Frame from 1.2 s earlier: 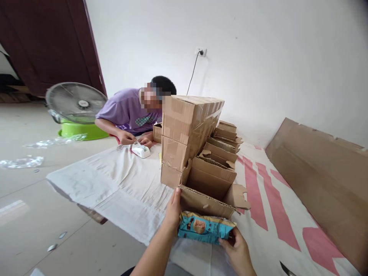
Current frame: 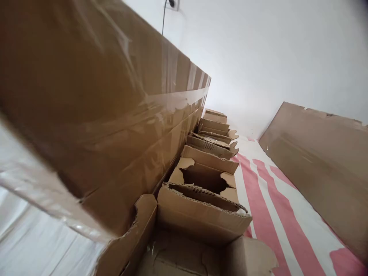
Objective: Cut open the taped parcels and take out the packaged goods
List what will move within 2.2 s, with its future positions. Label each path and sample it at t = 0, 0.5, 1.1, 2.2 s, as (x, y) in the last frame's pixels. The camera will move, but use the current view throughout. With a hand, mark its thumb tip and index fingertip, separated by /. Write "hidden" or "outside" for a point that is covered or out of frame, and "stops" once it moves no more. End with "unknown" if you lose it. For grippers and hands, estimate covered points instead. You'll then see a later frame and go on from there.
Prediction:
open cardboard box: (192, 245) (188, 249) (202, 230) (202, 230)

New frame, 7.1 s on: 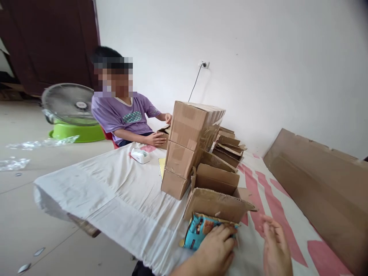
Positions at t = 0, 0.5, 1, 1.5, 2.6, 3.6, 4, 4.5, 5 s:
blue snack packet: (206, 233) (211, 236) (209, 227) (207, 227) (211, 210) (213, 212) stops
open cardboard box: (216, 195) (216, 195) (221, 194) (216, 190) (221, 183) stops
left hand: (235, 257)/(239, 246) (198, 235)/(184, 204) (203, 211)/(197, 199) (198, 208)/(193, 201) (203, 217)/(210, 195) (218, 225)/(219, 205) stops
right hand: (264, 225)/(260, 218) (223, 258)/(228, 232) (221, 240)/(228, 226) (223, 240)/(230, 222) (221, 243)/(226, 226) (220, 252)/(218, 245) (220, 248)/(218, 235) (219, 249)/(216, 236) (220, 249)/(216, 247)

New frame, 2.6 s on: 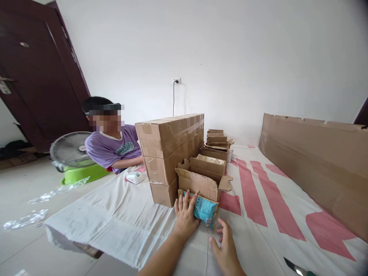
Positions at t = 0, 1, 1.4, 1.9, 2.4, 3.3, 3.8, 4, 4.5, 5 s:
left hand: (194, 217)/(196, 195) (207, 220)/(206, 201) (208, 221)/(206, 201) (209, 221)/(206, 200) (209, 222)/(206, 200) (210, 222)/(205, 199) (208, 219)/(204, 199) stops
right hand: (213, 236)/(218, 220) (210, 244)/(207, 239) (210, 241)/(208, 230) (209, 242)/(206, 231) (209, 242)/(207, 240) outside unknown

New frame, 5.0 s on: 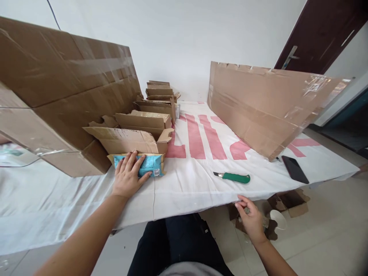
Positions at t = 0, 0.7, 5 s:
blue snack packet: (139, 165) (139, 165) (125, 163)

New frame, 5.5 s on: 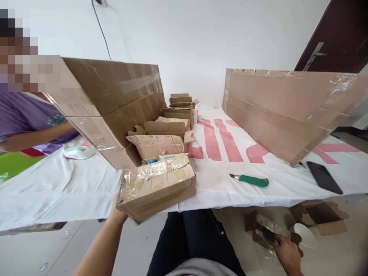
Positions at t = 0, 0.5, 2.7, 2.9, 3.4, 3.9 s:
small taped cardboard parcel: hidden (164, 185) (161, 176) (158, 177) stops
green utility knife: (251, 180) (251, 180) (221, 154) (169, 164) (167, 165) (176, 162)
right hand: (276, 239)/(274, 239) (263, 215)/(262, 209) (217, 158)/(214, 146) (168, 161)/(160, 157) (165, 161)/(157, 163) (173, 160)/(166, 161)

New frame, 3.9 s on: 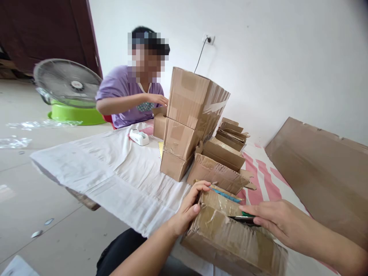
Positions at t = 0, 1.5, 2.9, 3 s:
small taped cardboard parcel: (233, 234) (231, 233) (225, 237) (224, 237)
green utility knife: (250, 219) outside outside outside
left hand: (197, 207)/(209, 192) (207, 204)/(202, 213) (203, 207)/(204, 213) (203, 207)/(204, 213)
right hand: (254, 219)/(239, 210) (292, 262)/(286, 253) (220, 204)/(213, 204) (219, 205)/(212, 204)

